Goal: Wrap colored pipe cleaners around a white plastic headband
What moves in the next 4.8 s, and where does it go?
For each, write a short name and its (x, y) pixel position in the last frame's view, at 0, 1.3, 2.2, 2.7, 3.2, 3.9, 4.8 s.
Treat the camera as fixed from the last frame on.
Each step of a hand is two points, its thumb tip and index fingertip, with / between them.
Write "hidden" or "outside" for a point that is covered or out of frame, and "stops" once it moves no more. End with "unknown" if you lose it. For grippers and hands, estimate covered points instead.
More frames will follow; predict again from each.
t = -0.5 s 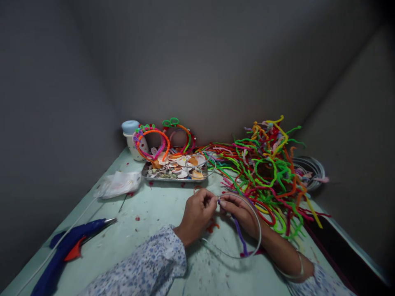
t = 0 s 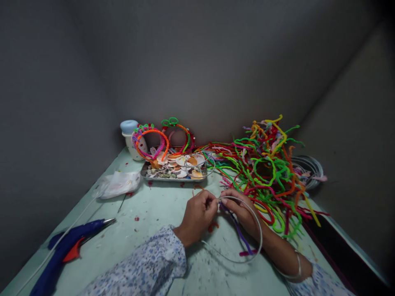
white plastic headband: (261, 238) (258, 242) (255, 241) (255, 235) (246, 226) (227, 208) (256, 233)
purple and green pipe cleaner bunch: (235, 222) (212, 209) (214, 205) (217, 200) (217, 199) (219, 199) (218, 191)
right hand: (222, 199)/(221, 199) (224, 199)/(222, 204) (224, 200)/(223, 205) (224, 197)/(223, 199) (222, 200)/(219, 201) (224, 199)/(221, 200) (231, 197)/(228, 193)

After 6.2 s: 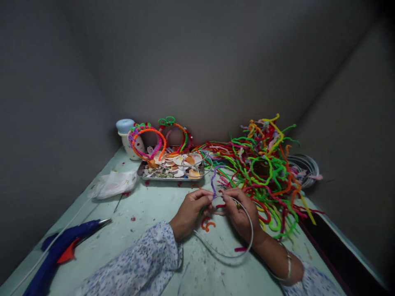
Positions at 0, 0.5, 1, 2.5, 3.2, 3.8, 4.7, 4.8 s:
purple and green pipe cleaner bunch: (214, 189) (214, 189) (213, 190) (212, 191) (213, 191) (214, 192) (212, 198) (212, 197)

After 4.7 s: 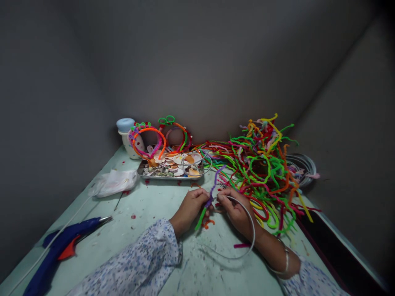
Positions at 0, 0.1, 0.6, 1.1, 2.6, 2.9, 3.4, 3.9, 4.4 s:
white plastic headband: (254, 237) (254, 237) (253, 236) (253, 234) (254, 231) (252, 230) (241, 221) (235, 210) (234, 208)
purple and green pipe cleaner bunch: (211, 196) (212, 195) (214, 196) (215, 198) (221, 206) (220, 207) (219, 210) (218, 206) (216, 198)
right hand: (221, 197)/(219, 198) (221, 197)/(219, 199) (221, 196)/(219, 199) (221, 196)/(220, 199) (221, 195)/(219, 199) (220, 195)/(218, 197) (216, 201)/(216, 194) (221, 208)/(213, 207) (220, 199)/(213, 199)

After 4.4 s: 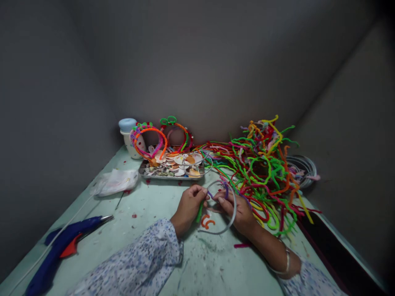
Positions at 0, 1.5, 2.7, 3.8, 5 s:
white plastic headband: (235, 209) (238, 213) (248, 225) (251, 233) (246, 225)
purple and green pipe cleaner bunch: (216, 199) (218, 201) (222, 212) (223, 220) (221, 217)
left hand: (210, 189)/(208, 195) (208, 190)/(208, 196) (214, 197)/(212, 203) (214, 205)/(213, 209) (216, 204)/(214, 208)
right hand: (220, 199)/(213, 200) (215, 204)/(212, 190) (223, 194)/(220, 191) stops

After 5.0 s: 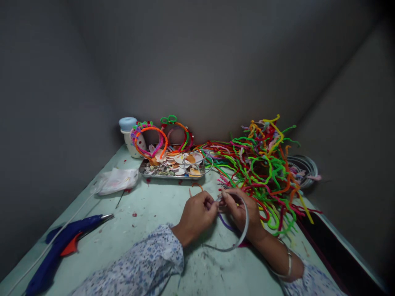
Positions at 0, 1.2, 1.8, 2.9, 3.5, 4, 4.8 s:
white plastic headband: (246, 225) (222, 197) (218, 190) (206, 173) (259, 230) (263, 238) (259, 233)
purple and green pipe cleaner bunch: (222, 216) (221, 212) (219, 205) (219, 213) (215, 194) (215, 192) (214, 191)
left hand: (216, 203)/(214, 207) (215, 198)/(211, 203) (213, 203)/(211, 205) (211, 206)/(211, 209) (215, 201)/(212, 203) (216, 203)/(213, 205) (217, 199)/(218, 198)
right hand: (224, 194)/(222, 194) (217, 200)/(215, 196) (218, 201)/(217, 201) (219, 203)/(215, 203) (218, 197)/(217, 199) (219, 198)/(217, 199) (227, 193)/(226, 193)

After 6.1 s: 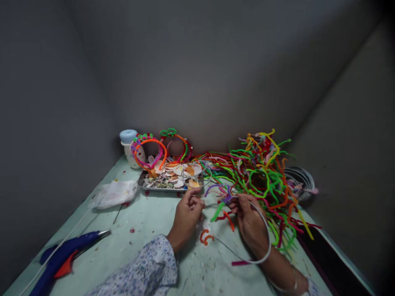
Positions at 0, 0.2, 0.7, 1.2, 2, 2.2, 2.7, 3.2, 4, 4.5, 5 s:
white plastic headband: (276, 254) (279, 255) (262, 244) (250, 249) (255, 252) (255, 252) (255, 249) (254, 249) (251, 250) (250, 246) (249, 243)
purple and green pipe cleaner bunch: (224, 196) (224, 196) (218, 196) (211, 198) (212, 201) (212, 202) (210, 205) (210, 205) (208, 211) stops
left hand: (205, 201)/(203, 194) (205, 204)/(205, 208) (218, 205)/(220, 213) (213, 209)/(214, 208) (211, 212)/(215, 214) (211, 212)/(215, 212) (210, 213)/(216, 210) (212, 207)/(214, 211) (211, 215)/(209, 219) stops

